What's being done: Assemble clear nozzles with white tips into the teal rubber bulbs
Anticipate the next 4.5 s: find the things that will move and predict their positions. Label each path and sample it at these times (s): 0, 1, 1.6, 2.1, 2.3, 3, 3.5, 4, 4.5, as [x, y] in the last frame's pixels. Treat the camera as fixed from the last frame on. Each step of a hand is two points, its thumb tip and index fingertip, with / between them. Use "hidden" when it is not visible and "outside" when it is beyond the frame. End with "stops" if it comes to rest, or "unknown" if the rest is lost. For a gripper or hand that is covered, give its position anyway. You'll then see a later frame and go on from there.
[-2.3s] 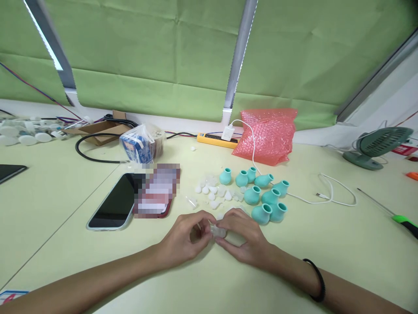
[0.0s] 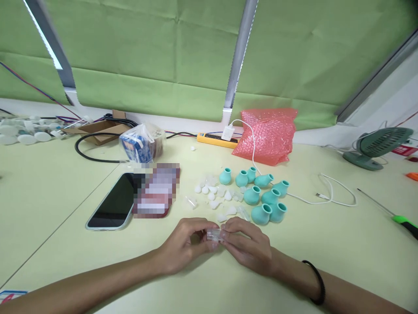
clear plastic nozzle: [214, 235] [226, 241] [229, 229] [230, 235] [231, 233] [236, 234] [235, 234] [233, 233] [231, 242]
teal rubber bulb: [225, 176] [225, 176] [225, 176] [222, 190] [220, 197] [212, 226] [215, 239] stops
left hand: [221, 242]/[223, 240] [214, 211]/[217, 201] [223, 202]/[225, 189] [245, 183]/[247, 170] [242, 181]/[241, 166] [222, 232]/[224, 210] [224, 244]/[224, 229] [225, 238]/[217, 243] [218, 243]/[217, 244]
right hand: [225, 239]/[220, 240] [227, 245]/[227, 242] [230, 235]/[229, 227] [230, 240]/[230, 232] [231, 239]/[230, 233] [239, 240]/[240, 234] [235, 241]/[236, 233] [232, 238]/[232, 233] [231, 251]/[229, 240]

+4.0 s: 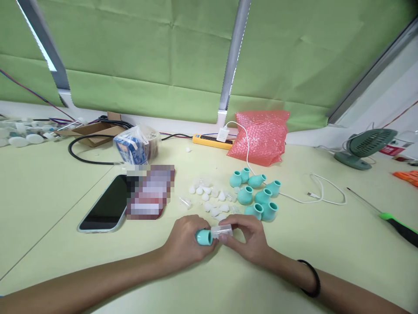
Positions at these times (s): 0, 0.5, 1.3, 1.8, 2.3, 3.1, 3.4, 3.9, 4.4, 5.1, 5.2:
clear plastic nozzle: [222, 232] [220, 241] [223, 230] [218, 241] [220, 228] [221, 237] [219, 238] [218, 237] [218, 240] [227, 227] [225, 228]
teal rubber bulb: [204, 237] [204, 239] [200, 236] [203, 242] [200, 228] [203, 240] [204, 242] [203, 240] [206, 243] [204, 230] [202, 229]
left hand: [216, 238]/[208, 242] [209, 243]/[208, 244] [215, 235]/[210, 234] [215, 247]/[208, 240] [211, 236]/[209, 218] [219, 246]/[221, 236] [219, 248]/[217, 242] [220, 246]/[221, 236] [221, 248]/[220, 223] [216, 239]/[216, 225] [215, 238]/[216, 227]
right hand: [221, 237]/[221, 232] [219, 249]/[217, 239] [222, 234]/[220, 234] [218, 247]/[214, 238] [220, 235]/[218, 227] [218, 239]/[226, 251] [216, 237]/[225, 251] [215, 229]/[224, 247] [215, 230]/[224, 254] [230, 218]/[232, 241] [231, 224]/[233, 244]

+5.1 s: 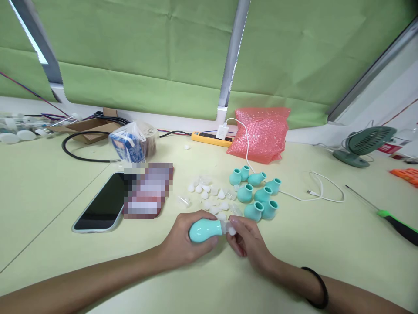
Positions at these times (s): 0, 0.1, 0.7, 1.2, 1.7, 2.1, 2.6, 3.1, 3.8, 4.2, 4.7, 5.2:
clear plastic nozzle: [228, 227] [226, 228] [225, 234] [224, 236] [224, 238] [224, 239] [224, 242] [224, 245] [223, 235] [223, 226] [218, 219] [218, 219]
teal rubber bulb: [204, 230] [202, 229] [202, 233] [203, 236] [203, 239] [203, 241] [202, 244] [203, 248] [202, 240] [200, 233] [196, 226] [197, 225]
left hand: [216, 239]/[217, 225] [216, 239]/[217, 226] [221, 244]/[219, 240] [219, 248]/[215, 247] [218, 250]/[213, 252] [217, 253]/[212, 254] [217, 256]/[212, 256] [218, 263]/[210, 259] [218, 247]/[221, 241] [216, 238]/[220, 222] [213, 231]/[215, 214] [214, 229]/[214, 217]
right hand: [231, 217]/[232, 241] [232, 224]/[234, 244] [231, 228]/[244, 251] [229, 228]/[245, 252] [227, 230]/[245, 252] [228, 232]/[245, 253] [227, 233]/[243, 253] [225, 233]/[242, 249] [225, 226]/[237, 248] [234, 223]/[236, 237] [232, 222]/[215, 211] [231, 219]/[219, 216]

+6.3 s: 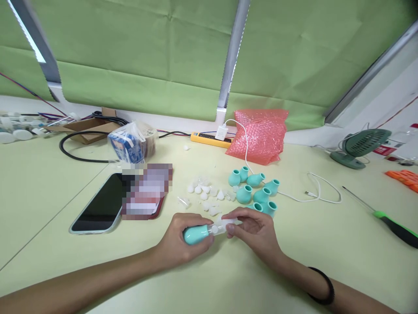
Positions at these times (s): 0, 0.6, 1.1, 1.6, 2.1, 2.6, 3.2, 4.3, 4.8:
clear plastic nozzle: [217, 229] [215, 234] [215, 235] [218, 227] [218, 232] [235, 159] [226, 159] stops
teal rubber bulb: [196, 234] [197, 244] [198, 245] [196, 240] [201, 240] [228, 173] [223, 169] stops
white cone tip: [230, 223] [222, 229] [223, 231] [229, 223] [231, 227] [241, 148] [227, 152] stops
clear plastic nozzle: [230, 195] [230, 195] [230, 195] [230, 195] [230, 195] [230, 195] [230, 195] hidden [202, 250]
thin white tube: [183, 201] [183, 201] [183, 201] [183, 201] [183, 201] [183, 201] [183, 201] [183, 201] [190, 208]
left hand: [212, 237]/[215, 231] [212, 241]/[216, 232] [214, 244]/[217, 236] [219, 231]/[221, 246] [220, 242]/[227, 235] [217, 251]/[230, 226] [215, 247]/[230, 224] [208, 230]/[221, 222] [196, 203]/[199, 202]
right hand: [227, 227]/[227, 221] [224, 237]/[230, 234] [223, 238]/[231, 237] [228, 228]/[220, 220] [228, 226]/[222, 223] [243, 147]/[243, 151] [228, 157]/[229, 147] [232, 199]/[221, 199] [216, 255]/[211, 256]

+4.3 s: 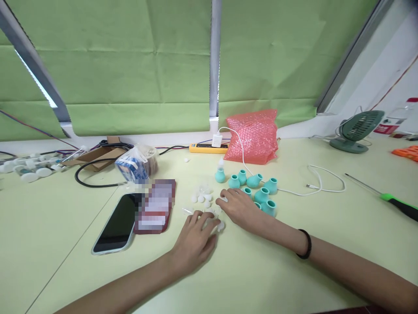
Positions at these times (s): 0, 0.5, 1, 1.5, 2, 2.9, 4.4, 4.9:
clear plastic nozzle: hidden [207, 255] [216, 231] [218, 234] [218, 232] [217, 230] [211, 236] [211, 235]
thin white tube: [188, 211] [194, 217] [202, 224] [211, 232] [214, 231] [216, 230] hidden hidden
left hand: [211, 236]/[222, 227] [199, 213]/[201, 211] [202, 214]/[204, 213] [215, 234]/[218, 233] [214, 232]/[219, 233] [212, 229]/[216, 223] [217, 245]/[215, 241] [216, 246]/[218, 238]
right hand: [230, 205]/[221, 205] [218, 257]/[214, 259] [224, 235]/[218, 237] [220, 238]/[218, 236] [219, 238]/[215, 231] [219, 236]/[214, 229] [219, 240]/[214, 235] [219, 242]/[216, 238]

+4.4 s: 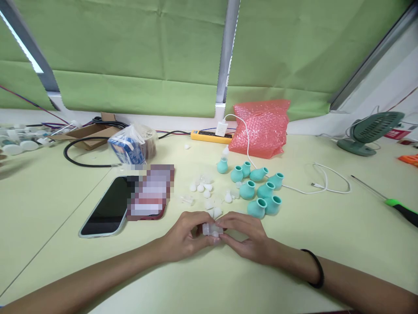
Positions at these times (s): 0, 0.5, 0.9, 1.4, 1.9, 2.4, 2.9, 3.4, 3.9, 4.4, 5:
clear plastic nozzle: [212, 229] [212, 229] [212, 231] [213, 230] [213, 231] [212, 231] [211, 216] [211, 210] [217, 226] [216, 229] [224, 227]
teal rubber bulb: [257, 208] [257, 208] [257, 208] [257, 208] [257, 208] [257, 208] [257, 208] [254, 208] [225, 240] [223, 243] [217, 241]
left hand: [219, 240]/[216, 235] [218, 241]/[220, 232] [218, 241]/[218, 236] [218, 241]/[220, 231] [218, 242]/[219, 231] [219, 242]/[220, 234] [215, 225]/[217, 214] [210, 217]/[211, 205] [216, 238]/[224, 219] [219, 238]/[231, 223] [216, 255]/[225, 214]
right hand: [221, 234]/[217, 229] [221, 236]/[218, 233] [221, 237]/[218, 236] [221, 237]/[220, 236] [222, 236]/[219, 235] [222, 237]/[218, 236] [238, 207]/[237, 197] [250, 199]/[261, 203] [216, 250]/[221, 230] [219, 248]/[221, 228] [232, 235]/[227, 230]

